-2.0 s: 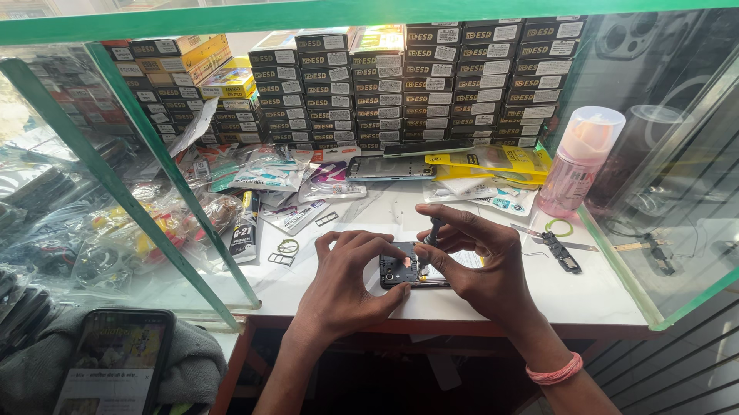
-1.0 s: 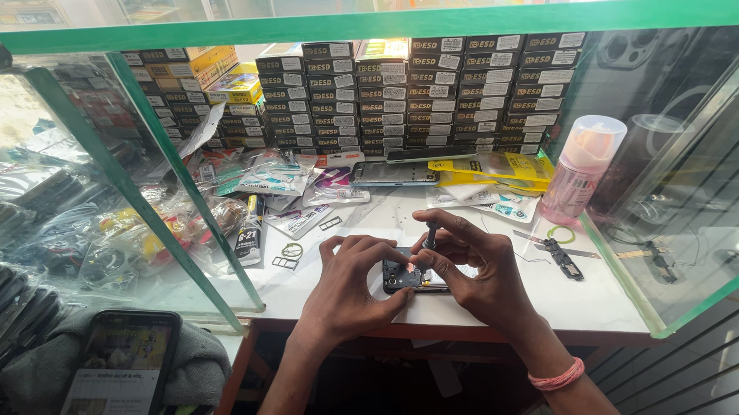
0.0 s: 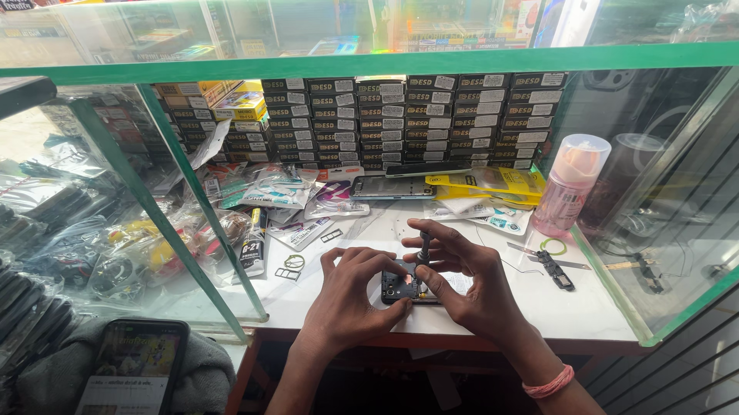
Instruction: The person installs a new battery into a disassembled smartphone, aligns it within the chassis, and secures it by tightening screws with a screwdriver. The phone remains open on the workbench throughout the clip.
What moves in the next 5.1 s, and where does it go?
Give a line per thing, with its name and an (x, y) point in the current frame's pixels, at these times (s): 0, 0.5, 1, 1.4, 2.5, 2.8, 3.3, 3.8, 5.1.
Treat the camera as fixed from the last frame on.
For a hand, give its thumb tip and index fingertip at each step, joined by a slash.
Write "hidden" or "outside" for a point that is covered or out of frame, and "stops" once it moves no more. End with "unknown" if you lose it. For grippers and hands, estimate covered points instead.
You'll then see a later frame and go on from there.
small precision screwdriver: (423, 255) (428, 254) (424, 254) (428, 253) (428, 254) (426, 250) (428, 251) (428, 249) (451, 202)
right hand: (416, 274)/(414, 221) (419, 272)/(417, 223) (421, 270)/(414, 219) (421, 270)/(418, 222) (418, 272)/(417, 224) (420, 270)/(417, 214) (422, 270)/(419, 217) (424, 269)/(419, 216) (448, 204)/(478, 164)

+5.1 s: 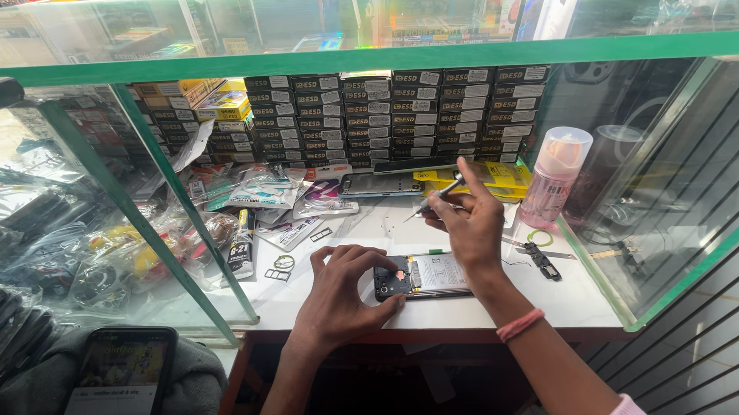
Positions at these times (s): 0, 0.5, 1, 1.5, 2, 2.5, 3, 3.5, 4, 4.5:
small precision screwdriver: (436, 197) (419, 195) (418, 198) (423, 198) (403, 223) (401, 227) (403, 223) (405, 225) (406, 224) (401, 228)
left hand: (398, 304)/(393, 272) (399, 304)/(393, 271) (397, 306)/(392, 274) (380, 274)/(368, 264) (383, 277)/(371, 273) (384, 275)/(370, 272) (385, 275)/(372, 272) (387, 275)/(373, 272) (384, 275)/(371, 272) (385, 274)/(374, 266)
right hand: (433, 200)/(462, 159) (414, 200)/(431, 156) (414, 201)/(431, 159) (423, 198)/(440, 157) (396, 228)/(407, 176) (395, 232)/(403, 181) (395, 232)/(404, 181) (396, 233)/(406, 181) (398, 232)/(408, 180) (393, 237)/(397, 186)

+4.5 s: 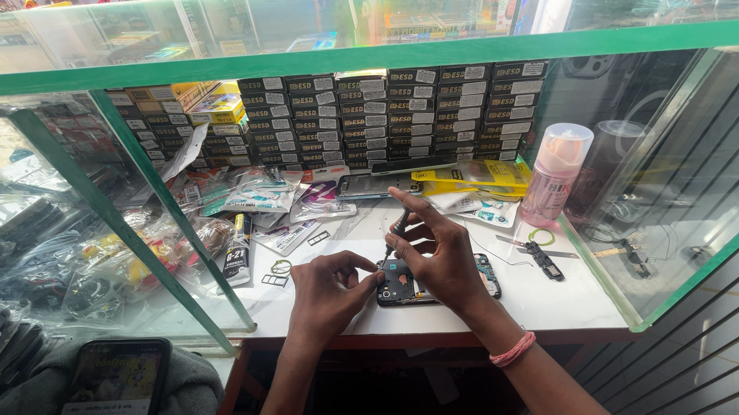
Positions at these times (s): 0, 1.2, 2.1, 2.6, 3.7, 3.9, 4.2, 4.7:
small precision screwdriver: (397, 232) (383, 243) stops
right hand: (389, 241)/(392, 189) (385, 252)/(368, 201) (387, 246)/(383, 191) (390, 250)/(382, 198) (387, 252)/(380, 198) (389, 253)/(379, 197) (379, 254)/(374, 201) (388, 256)/(379, 197)

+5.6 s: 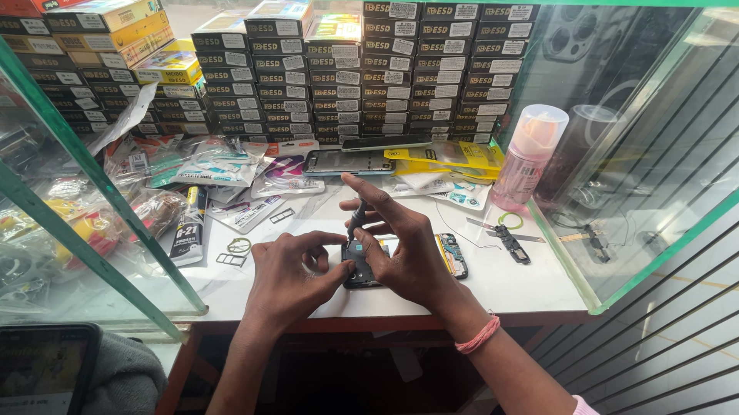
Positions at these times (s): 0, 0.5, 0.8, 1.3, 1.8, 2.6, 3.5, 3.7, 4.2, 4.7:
left hand: (350, 268)/(345, 243) (347, 268)/(343, 246) (350, 267)/(344, 245) (347, 266)/(345, 245) (350, 268)/(346, 239) (377, 297)/(349, 245) stops
right hand: (357, 236)/(349, 173) (357, 236)/(349, 172) (347, 234)/(345, 173) (347, 232)/(343, 171) (351, 235)/(343, 168) (349, 235)/(340, 177) (346, 234)/(341, 177) (350, 231)/(341, 173) (345, 238)/(336, 183) (342, 236)/(336, 181)

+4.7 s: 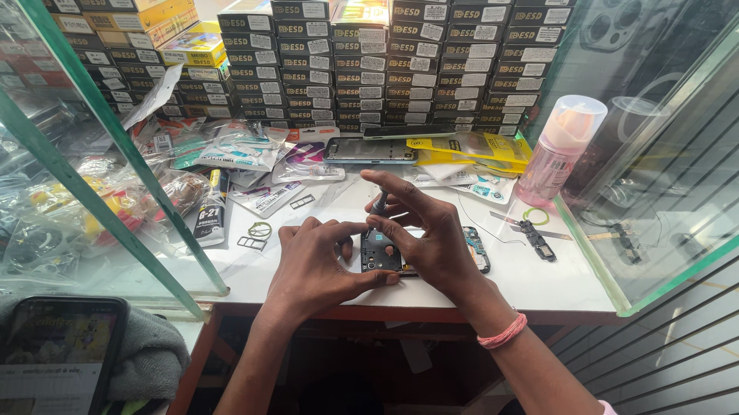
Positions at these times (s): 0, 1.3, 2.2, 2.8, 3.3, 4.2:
small precision screwdriver: (378, 209) (382, 208) (383, 207) (429, 175) (413, 174) (401, 173)
right hand: (368, 226)/(366, 169) (372, 224)/(370, 173) (373, 226)/(371, 176) (421, 179)/(454, 133) (410, 177)/(428, 132) (399, 177)/(410, 133)

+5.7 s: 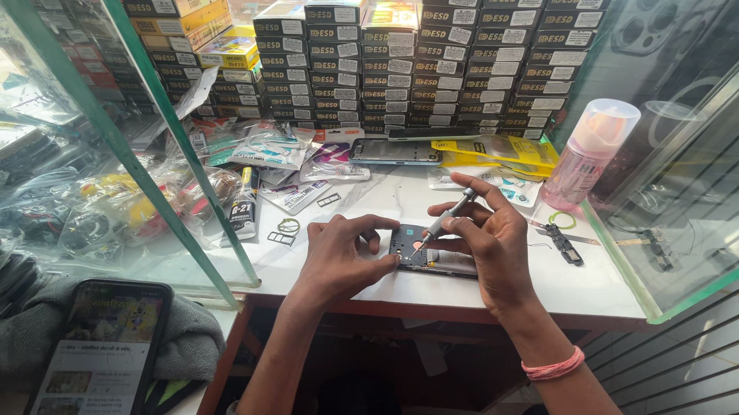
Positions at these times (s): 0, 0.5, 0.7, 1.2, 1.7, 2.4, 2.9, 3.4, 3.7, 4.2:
small precision screwdriver: (443, 221) (430, 219) (425, 223) (423, 223) (422, 222) (414, 225) (396, 227) stops
left hand: (398, 264)/(398, 233) (374, 229)/(390, 227) (371, 233)/(387, 231) (372, 235)/(386, 233) (381, 245)/(388, 238) (382, 251)/(391, 246) (385, 246)/(391, 239) (377, 245)/(380, 241) stops
right hand: (449, 220)/(451, 178) (434, 220)/(441, 179) (427, 224)/(435, 181) (425, 226)/(432, 181) (424, 225)/(432, 181) (411, 236)/(418, 176) (399, 235)/(387, 175) (379, 234)/(378, 186) (397, 229)/(381, 186) (381, 234)/(381, 188)

